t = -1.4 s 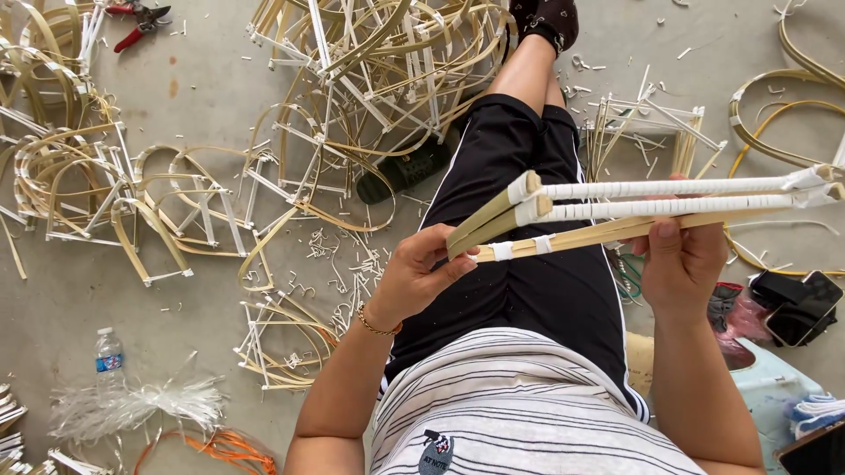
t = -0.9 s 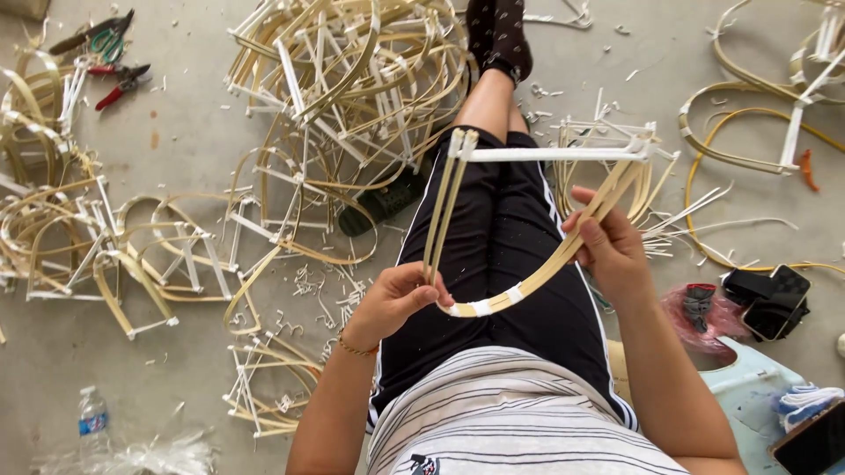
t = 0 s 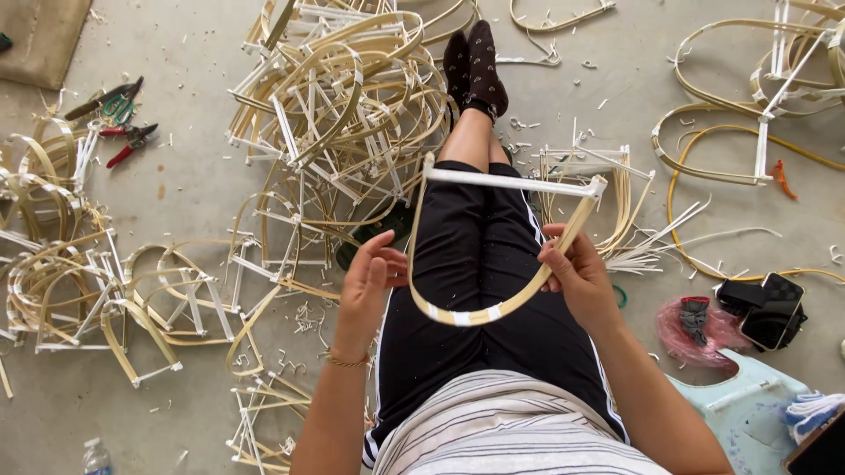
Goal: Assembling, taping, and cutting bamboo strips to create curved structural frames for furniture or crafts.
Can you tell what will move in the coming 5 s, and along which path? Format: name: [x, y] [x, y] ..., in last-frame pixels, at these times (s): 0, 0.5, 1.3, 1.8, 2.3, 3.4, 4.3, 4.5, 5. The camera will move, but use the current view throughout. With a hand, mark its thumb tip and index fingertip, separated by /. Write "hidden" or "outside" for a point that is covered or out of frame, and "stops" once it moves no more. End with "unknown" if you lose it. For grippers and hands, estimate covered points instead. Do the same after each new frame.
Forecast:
U-shaped bamboo frame with white crossbars: [499, 244] [386, 114] hidden hidden hidden hidden hidden hidden hidden
U-shaped bamboo frame with white crossbars: [594, 201] [594, 201] [601, 160] [476, 270] [494, 285] [363, 117] hidden hidden hidden
U-shaped bamboo frame with white crossbars: hidden hidden hidden [578, 191] [578, 191] [578, 191] [551, 150] [478, 187] [503, 244]
left hand: [388, 267]/[392, 239] [388, 180]/[375, 166] [464, 244]/[449, 215] [394, 243]/[413, 269] [399, 265]/[425, 266] [362, 146]/[362, 147] [453, 245]/[443, 222] [430, 224]/[457, 220] [385, 258]/[409, 291]
right hand: [550, 253]/[544, 233] [565, 245]/[568, 223] [576, 240]/[568, 223] [568, 256]/[561, 235] [552, 276]/[541, 254] [605, 236]/[612, 208] [548, 241]/[540, 229] [493, 301]/[489, 281] [570, 262]/[562, 239]

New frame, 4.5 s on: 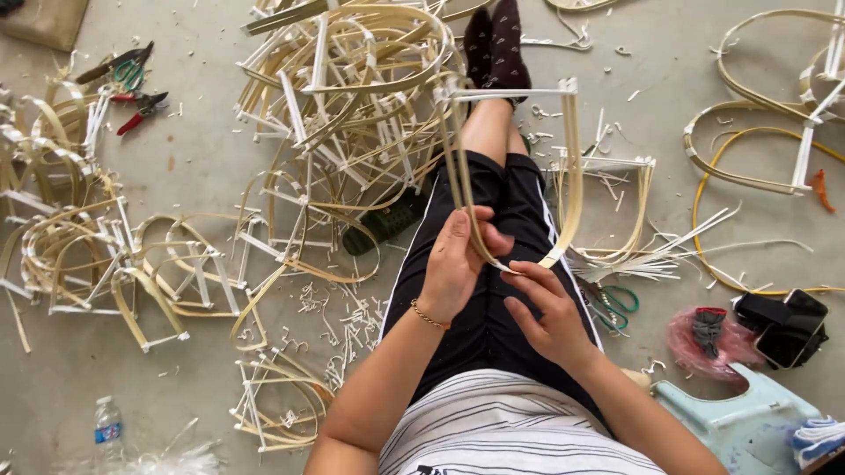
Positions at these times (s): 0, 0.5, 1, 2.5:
U-shaped bamboo frame with white crossbars: [512, 178] [539, 244] [500, 259] [510, 280]
left hand: [454, 214]/[483, 211] [406, 247]/[428, 283] [443, 249]/[452, 232] [454, 267]/[443, 243]
right hand: [515, 298]/[512, 278] [604, 265]/[597, 239] [556, 318]/[559, 294] [576, 275]/[564, 258]

